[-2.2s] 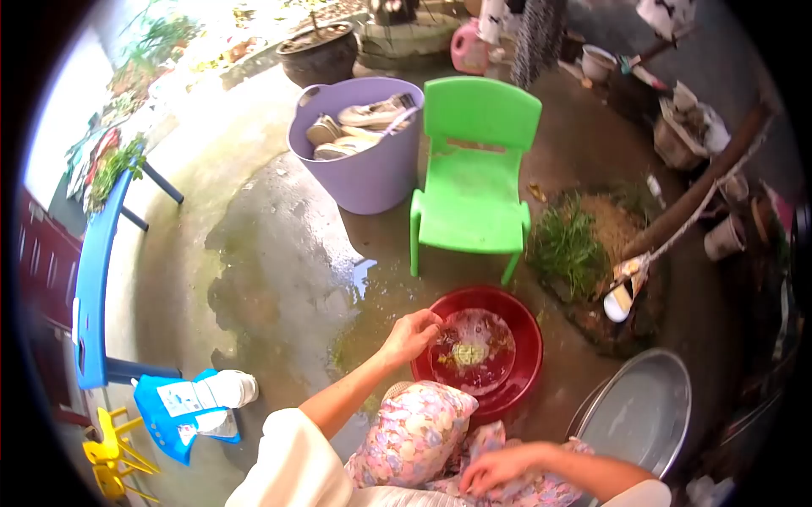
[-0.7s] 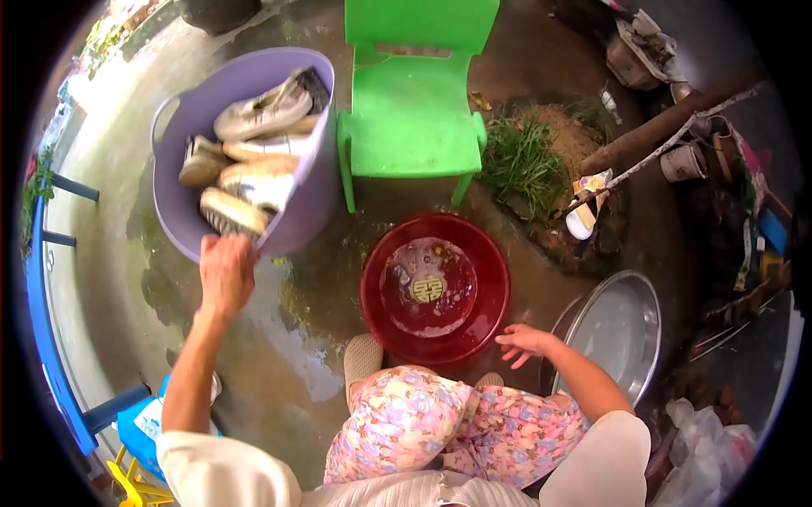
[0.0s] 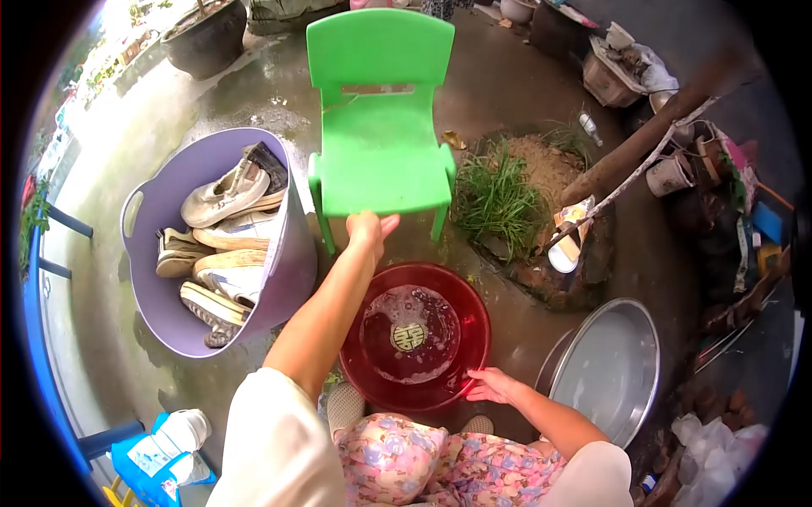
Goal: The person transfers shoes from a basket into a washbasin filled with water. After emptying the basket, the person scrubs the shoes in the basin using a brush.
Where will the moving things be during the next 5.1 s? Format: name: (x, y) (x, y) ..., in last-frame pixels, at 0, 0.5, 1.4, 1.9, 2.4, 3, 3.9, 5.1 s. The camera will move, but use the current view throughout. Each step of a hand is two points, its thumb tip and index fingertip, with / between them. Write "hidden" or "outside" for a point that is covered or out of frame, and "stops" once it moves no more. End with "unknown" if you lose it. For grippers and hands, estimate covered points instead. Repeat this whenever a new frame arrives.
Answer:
purple plastic basket: (218, 241) (218, 241) (218, 241) (218, 241) (218, 241) (218, 241) (226, 281) (233, 324)
green plastic chair: (379, 133) (384, 85) stops
red plastic basin: (412, 337) (413, 318) (415, 285) stops
dark canvas sneaker with white laces: (213, 312) (213, 312) (190, 330) (145, 363) (651, 423) (586, 420) (617, 423) (617, 423)
cream flat shoe: (226, 195) (226, 195) (226, 195) (226, 195) (226, 195) (226, 195) (226, 195) (256, 261)
off-white low shoe: (235, 276) (235, 276) (235, 276) (235, 276) (235, 276) (235, 276) (235, 276) (287, 379)
left hand: (366, 205)/(371, 200) (356, 288)/(359, 278) (231, 338)/(239, 303) (133, 287)/(125, 241) (589, 450)/(620, 447) (305, 293)/(283, 275) (280, 386)/(275, 387) (288, 292)/(271, 275)
right hand: (468, 373)/(466, 376) (469, 345)/(467, 339) (553, 360)/(544, 363) (592, 390)/(583, 388) (582, 434)/(607, 393) (579, 394)/(590, 384) (309, 396)/(276, 381) (308, 373)/(299, 358)

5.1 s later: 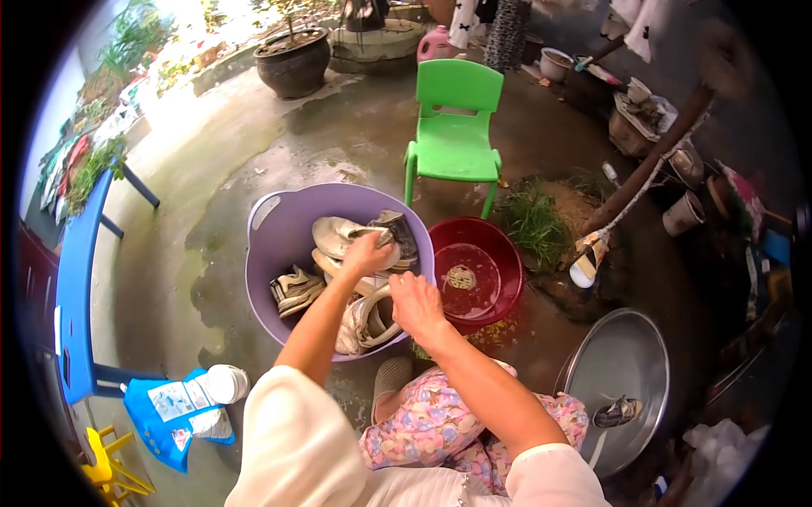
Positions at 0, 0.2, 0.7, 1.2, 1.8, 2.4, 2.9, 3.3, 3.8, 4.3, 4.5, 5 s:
cream flat shoe: (351, 240) (374, 239) (571, 231) (597, 393) (597, 374) (597, 374) (597, 374) (597, 374) (597, 374) hidden hidden hidden
off-white low shoe: (370, 319) (384, 303) (571, 320) (592, 428) (621, 394) (642, 363) stops
white sneaker with blue stripe: (355, 223) (355, 223) (355, 223) (355, 223) (355, 223) (365, 276) (367, 280) (320, 238) (565, 321) (602, 383) stops
gray and black high-top sneaker: (396, 241) (396, 241) (396, 241) (396, 241) (396, 241) (367, 240) (363, 244) (452, 216) (625, 356) (614, 441) stops
left hand: (392, 249)/(378, 238) (386, 225)/(379, 228) (660, 283)/(651, 277) (616, 398)/(624, 390) (431, 284)/(432, 278) (382, 275)/(372, 284) (356, 266)/(362, 284) (310, 238)/(320, 247) (594, 303)/(575, 310) (624, 359)/(618, 354) (569, 311)/(568, 309) (315, 308)/(303, 284)
right hand: (402, 299)/(399, 286) (411, 265)/(410, 252) (651, 303)/(666, 297) (621, 435)/(623, 437) (628, 357)/(625, 355) (396, 256)/(399, 238) (389, 242)/(390, 243) (507, 201)/(502, 204) (623, 348)/(619, 350) (638, 404)/(641, 401) (635, 383)/(636, 376) (436, 302)/(429, 297)

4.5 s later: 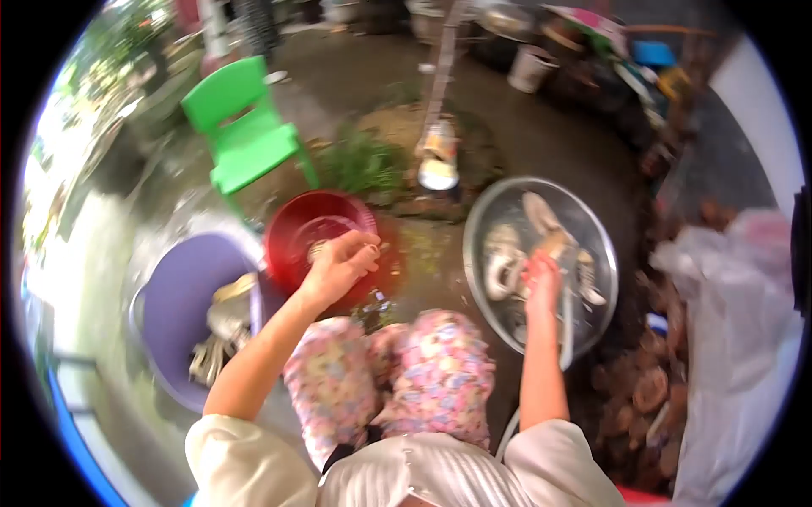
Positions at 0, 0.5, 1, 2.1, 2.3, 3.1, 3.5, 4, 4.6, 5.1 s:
beige sneaker with dark stripes: (208, 361) (213, 356) (190, 347) (501, 231) (527, 220) stops
white strap sneaker: (232, 338) (232, 338) (232, 338) (230, 328) (227, 331) (459, 207) (528, 248) stops
bunch of gray and black sneakers: hidden (234, 306) (234, 306) (234, 306) (234, 306) (234, 306) (240, 314) (246, 322) (254, 319) (242, 320)
left hand: (370, 247)/(377, 242) (214, 366)/(197, 353) (184, 346)/(171, 335) (269, 355)/(263, 345) (243, 341)/(233, 335) (382, 287)/(394, 257) (277, 275)/(280, 268) (230, 336)/(225, 332) (255, 331)/(239, 318) (215, 330)/(216, 325)
right hand: (540, 259)/(539, 251) (236, 319)/(233, 317) (239, 345)/(242, 334) (403, 207)/(403, 198) (308, 248)/(304, 242) (469, 219)/(460, 216) (470, 220)/(462, 220) (227, 314)/(226, 307) (232, 313)/(231, 307) (241, 308)/(237, 299)

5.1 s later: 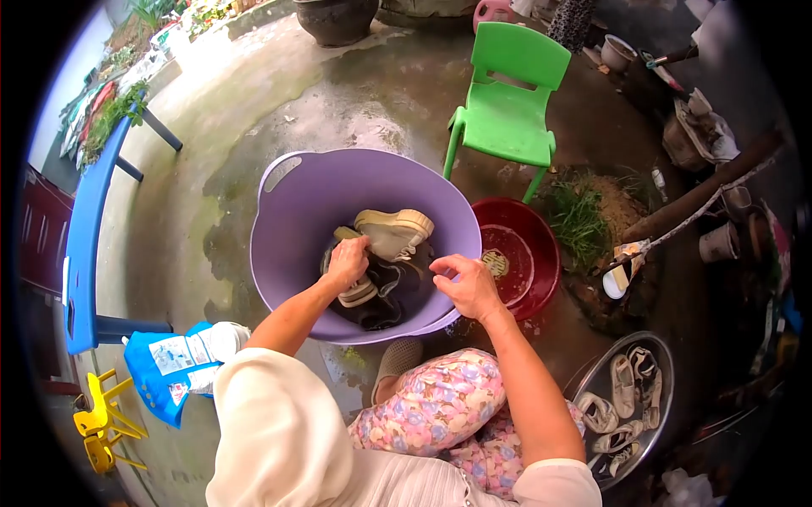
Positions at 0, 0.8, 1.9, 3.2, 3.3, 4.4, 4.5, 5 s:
bunch of gray and black sneakers: (381, 253) (545, 205) (623, 393) (623, 393) (623, 393) (623, 393) hidden hidden
gray tan-soled sneaker bunched with dark shoe: hidden (394, 293) (394, 293) (376, 266) (375, 266) (618, 257) (649, 329) (606, 429)
left hand: (362, 251)/(365, 247) (577, 271)/(607, 251) (500, 259)/(497, 257) (400, 274)/(419, 248) (399, 276)/(418, 253) (636, 360)/(654, 348) (648, 411)/(658, 406) (582, 418)/(591, 408)
right hand: (439, 279)/(437, 263) (621, 320)/(584, 288) (612, 396)/(607, 390) (429, 287)/(428, 274) (431, 287)/(429, 275) (648, 375)/(611, 349) (655, 422)/(641, 390) (638, 446)/(636, 434)

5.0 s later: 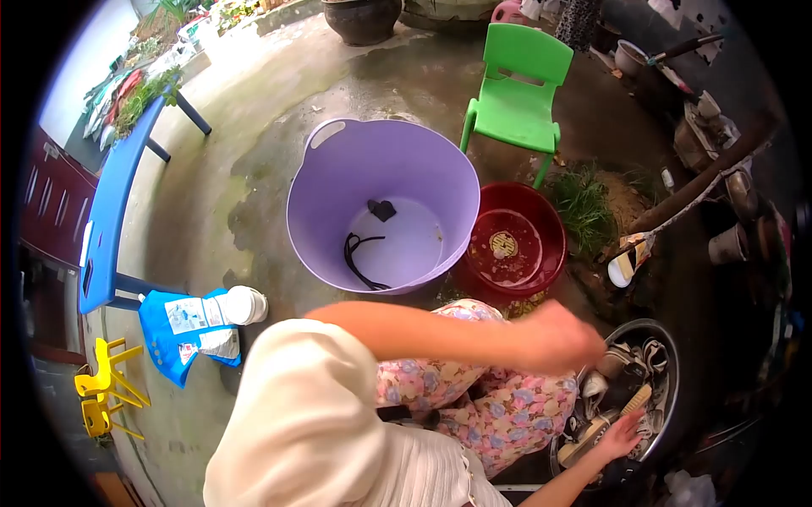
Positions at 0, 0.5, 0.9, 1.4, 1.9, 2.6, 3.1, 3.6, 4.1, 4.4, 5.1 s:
purple plastic basket: (382, 207) (382, 207) (382, 207) (382, 207) (382, 207) (384, 203) (398, 214) (441, 112) (492, 195) (580, 210) (589, 253)
gray tan-soled sneaker bunched with dark shoe: (609, 418) (632, 421) stops
black shoelace bundle: (367, 246) (367, 246) (365, 255) (383, 209) (385, 175) (144, 392) (154, 396) hidden hidden hidden hidden
left hand: (576, 361)/(585, 352) (365, 245)/(368, 245) (364, 290)/(366, 291) (381, 226)/(383, 212) (373, 189)/(378, 187) (150, 370)/(145, 377) (312, 203)/(309, 207) (309, 68)/(314, 56) (512, 89)/(522, 74) (609, 148)/(618, 130) (586, 225)/(606, 200)
right hand: (641, 433)/(639, 422) (447, 222)/(442, 213) (440, 231)/(438, 223) (439, 228)/(437, 221) (451, 230)/(450, 224) (469, 235)/(474, 212) (477, 265)/(472, 244) (585, 266)/(572, 264) (584, 376)/(588, 370) (582, 382)/(582, 383) (625, 322)/(622, 315)

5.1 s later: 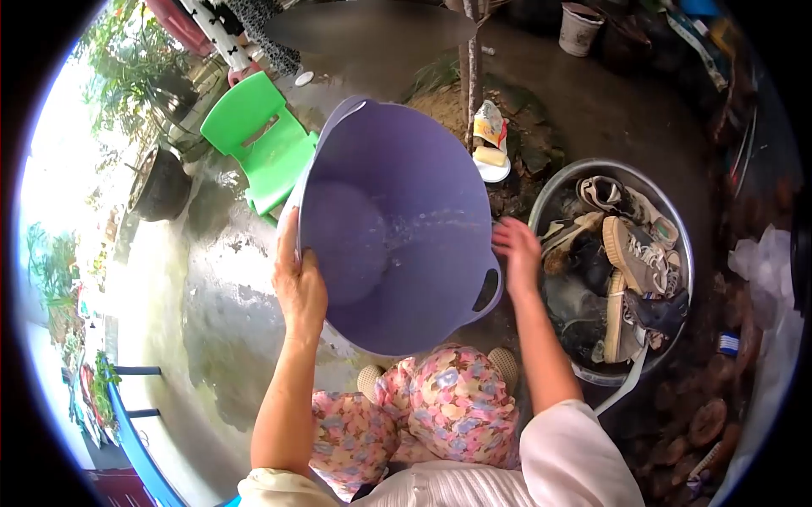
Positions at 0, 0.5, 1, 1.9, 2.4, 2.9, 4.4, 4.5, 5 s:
purple plastic basket: (391, 228) (393, 230) (391, 233) (389, 235) (392, 234) (393, 236) (392, 232) (406, 234) (475, 230)
left hand: (306, 254)/(299, 212) (315, 265)/(311, 220) (311, 271)/(306, 226) (324, 278)/(316, 231) (321, 272)/(313, 233) (316, 272)/(309, 234) (276, 208)/(285, 196) (276, 211)/(281, 198) (385, 265)/(380, 242)
right hand: (507, 232)/(500, 227) (495, 205)/(483, 200) (555, 267)/(556, 266) (484, 243)/(481, 220) (556, 273)/(552, 268) (525, 252)/(521, 249) (474, 194)/(458, 193) (506, 203)/(489, 203) (579, 244)/(562, 236)

